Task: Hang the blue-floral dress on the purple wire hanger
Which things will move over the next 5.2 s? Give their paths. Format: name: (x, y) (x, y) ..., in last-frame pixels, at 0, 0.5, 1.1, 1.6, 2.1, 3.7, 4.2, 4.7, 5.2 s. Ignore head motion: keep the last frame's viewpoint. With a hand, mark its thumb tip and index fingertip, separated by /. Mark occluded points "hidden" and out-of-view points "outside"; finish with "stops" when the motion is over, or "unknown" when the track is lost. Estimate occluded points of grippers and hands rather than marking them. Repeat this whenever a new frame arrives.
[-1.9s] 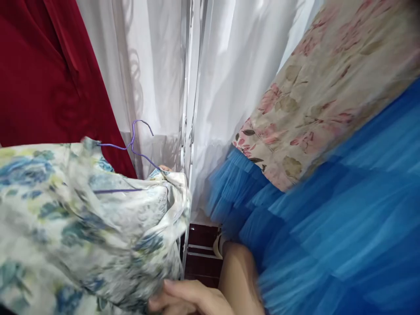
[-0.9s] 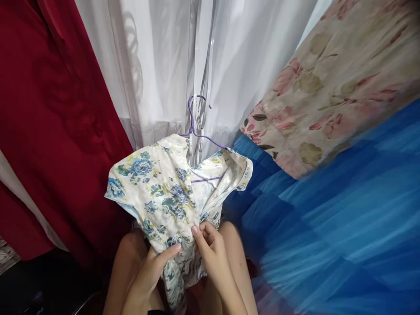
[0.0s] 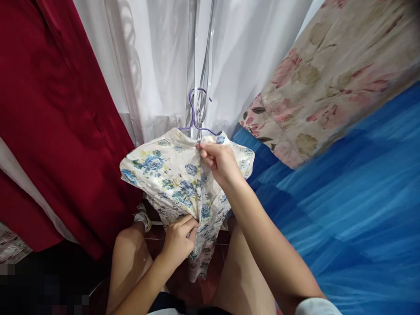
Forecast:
blue-floral dress: (187, 188) (189, 196) (195, 186) (216, 235) (204, 201) (153, 242) (169, 211) (192, 197) (181, 189)
purple wire hanger: (194, 130) (194, 130) (194, 130) (194, 130) (194, 130) (133, 171) (214, 159) (204, 135) (208, 134)
left hand: (198, 230)/(203, 236) (196, 149)/(197, 152) (149, 169)/(151, 174) (215, 205)/(221, 194) (170, 204)/(171, 207) (152, 159)/(155, 160) unknown
right hand: (203, 144)/(202, 150) (196, 156)/(203, 165) (196, 198)/(199, 203) (207, 217)/(204, 216) (219, 149)/(221, 149) (182, 239)/(167, 207) (234, 197)/(243, 166) (239, 177)/(240, 146) (199, 216)/(195, 228)

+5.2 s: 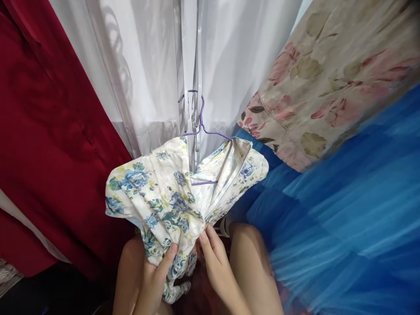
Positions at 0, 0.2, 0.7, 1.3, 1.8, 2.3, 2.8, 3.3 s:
blue-floral dress: (177, 201) (176, 202) (199, 191) (197, 209) (197, 191) (222, 224) (218, 255) (184, 213)
left hand: (172, 241)/(160, 223) (167, 238)/(148, 225) (208, 245)/(213, 251) (203, 162)/(207, 162) (139, 169)/(143, 176) (218, 206)/(221, 210) (191, 248)/(186, 251) (123, 171)/(133, 167)
right hand: (198, 233)/(194, 247) (204, 232)/(203, 251) (215, 188)/(211, 199) (204, 164)/(202, 177) (206, 192)/(207, 206) (219, 235)/(217, 214) (216, 226)/(231, 237) (216, 164)/(215, 167)

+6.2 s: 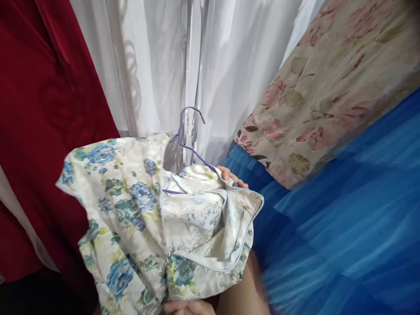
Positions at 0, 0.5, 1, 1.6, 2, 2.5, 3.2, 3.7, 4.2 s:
blue-floral dress: hidden hidden (161, 207) (166, 206) (169, 200) (171, 211) (185, 193) (190, 259) (218, 244)

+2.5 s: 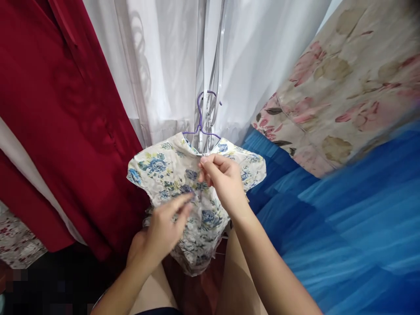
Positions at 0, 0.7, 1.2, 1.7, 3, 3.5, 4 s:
blue-floral dress: (194, 197) (202, 180) (211, 243) (240, 230) (199, 184) (205, 197) (207, 201)
left hand: (189, 207)/(195, 194) (131, 156)/(132, 162) (214, 198)/(217, 201) (218, 234)/(221, 228) (133, 152)/(138, 141) (163, 136)/(167, 126) (158, 147)/(167, 143)
right hand: (201, 157)/(200, 168) (192, 200)/(197, 209) (210, 236)/(203, 229) (262, 176)/(263, 185) (227, 155)/(219, 148) (242, 162)/(243, 166) (301, 159)/(285, 161)

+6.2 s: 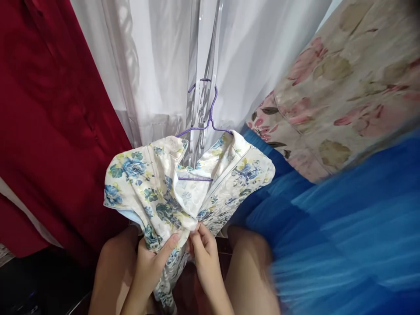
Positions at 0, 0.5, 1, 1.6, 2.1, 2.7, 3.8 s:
blue-floral dress: (180, 197) (212, 191) (193, 192) (195, 193) (221, 211) (216, 269) (193, 201)
purple wire hanger: (207, 138) (211, 130) stops
left hand: (175, 231)/(167, 218) (201, 247)/(203, 253) (193, 243)/(202, 242) (134, 129)/(138, 133) (186, 187)/(186, 191) (196, 251)/(198, 243) (160, 149)/(151, 146)
right hand: (193, 227)/(193, 242) (207, 240)/(209, 255) (224, 153)/(217, 161) (203, 186)/(208, 196) (244, 216)/(244, 222) (229, 236)/(222, 237) (243, 173)/(243, 175)

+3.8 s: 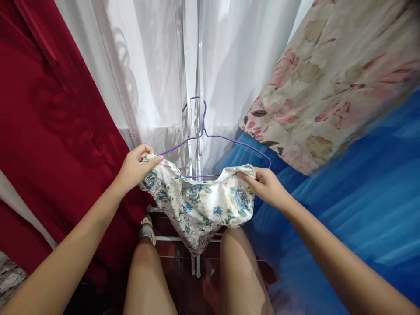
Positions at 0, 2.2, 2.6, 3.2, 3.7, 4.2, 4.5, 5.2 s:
blue-floral dress: (197, 206) hidden hidden hidden (174, 215) (181, 195) (187, 199) (186, 207)
purple wire hanger: (203, 147) hidden hidden hidden (187, 150) stops

